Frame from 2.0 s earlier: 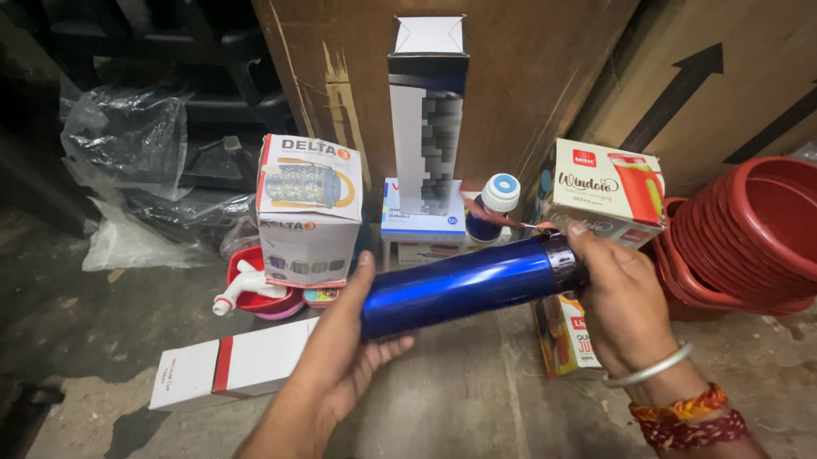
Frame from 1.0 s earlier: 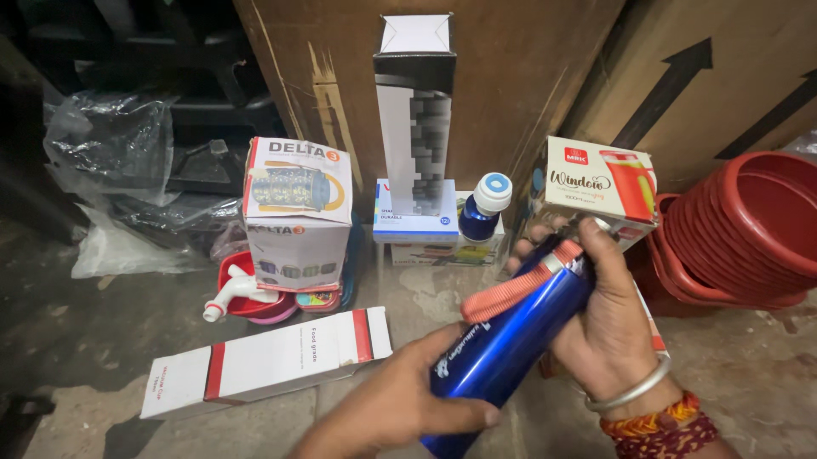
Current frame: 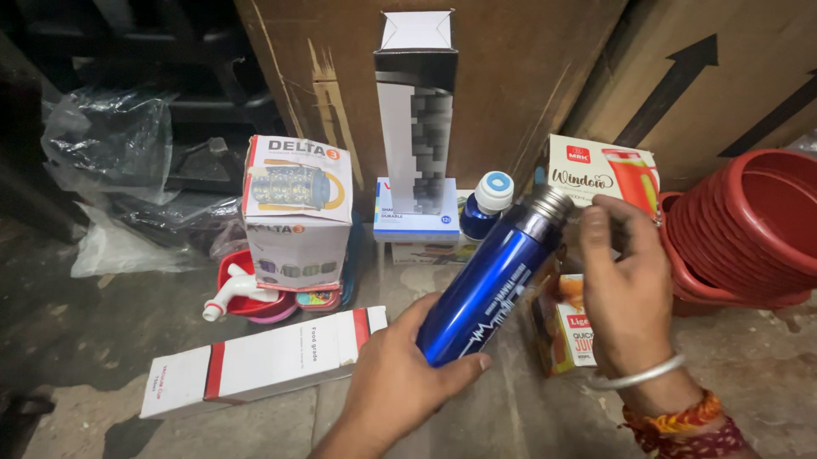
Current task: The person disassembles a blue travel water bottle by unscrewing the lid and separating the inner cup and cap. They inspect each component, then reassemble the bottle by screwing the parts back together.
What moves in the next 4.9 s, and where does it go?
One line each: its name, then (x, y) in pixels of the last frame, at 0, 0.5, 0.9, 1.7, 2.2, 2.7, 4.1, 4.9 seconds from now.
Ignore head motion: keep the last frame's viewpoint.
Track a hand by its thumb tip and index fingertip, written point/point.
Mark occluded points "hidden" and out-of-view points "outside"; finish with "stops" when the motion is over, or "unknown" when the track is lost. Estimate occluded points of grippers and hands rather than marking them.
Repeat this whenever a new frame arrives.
blue steel bottle body: (488, 284) (479, 295) (483, 298) (473, 342) (432, 314) (422, 299) (435, 306) (442, 324)
white stopper with blue button: (495, 190) (495, 190) (495, 190) (495, 190) (495, 190) (495, 190) (457, 275) (452, 296)
left hand: (485, 364)/(448, 303) (471, 350)/(464, 314) (477, 358)/(473, 316) (424, 300)/(415, 252) (438, 297)/(404, 279) (453, 311)/(409, 261) (474, 329)/(431, 265) (471, 337)/(436, 271)
right hand: (594, 213)/(594, 204) (562, 253)/(545, 249) (576, 235)/(575, 254) (462, 370)/(443, 301) (439, 376)/(457, 302) (523, 263)/(535, 237) (464, 302)/(455, 246) (450, 328)/(454, 269)

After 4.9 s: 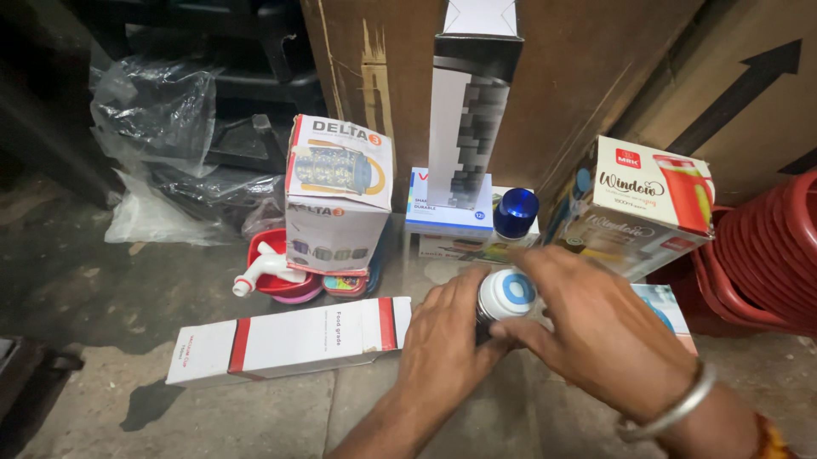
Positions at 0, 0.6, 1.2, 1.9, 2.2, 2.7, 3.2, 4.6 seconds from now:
blue steel bottle body: (488, 321) (489, 321) (492, 321) (479, 316) (482, 314) (474, 315) (472, 314) (480, 317)
white stopper with blue button: (508, 295) (507, 296) (514, 297) (493, 288) (496, 283) (485, 281) (479, 279) (490, 283)
left hand: (516, 337)/(486, 266) (519, 345)/(489, 277) (521, 342)/(492, 277) (510, 333)/(476, 266) (503, 329)/(473, 263) (498, 321)/(463, 261) (494, 323)/(461, 264) (511, 330)/(469, 263)
right hand: (502, 326)/(509, 266) (505, 324)/(498, 272) (494, 325)/(504, 267) (500, 318)/(504, 243) (491, 304)/(487, 253) (472, 310)/(495, 269) (479, 309)/(489, 274) (498, 278)/(494, 247)

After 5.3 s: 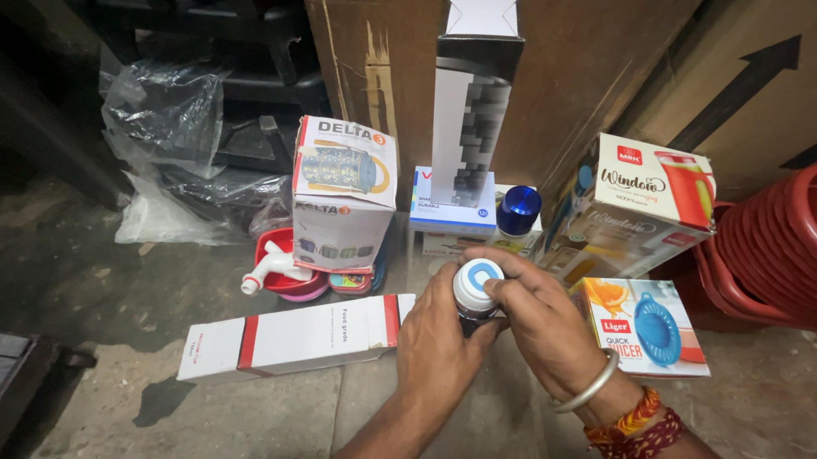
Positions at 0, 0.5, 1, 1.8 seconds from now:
left hand: (500, 325)/(452, 265) (456, 282)/(468, 262) (456, 279)/(473, 275) (464, 270)/(471, 267)
right hand: (491, 287)/(466, 259) (490, 286)/(463, 254) (496, 283)/(465, 258) (502, 272)/(467, 249)

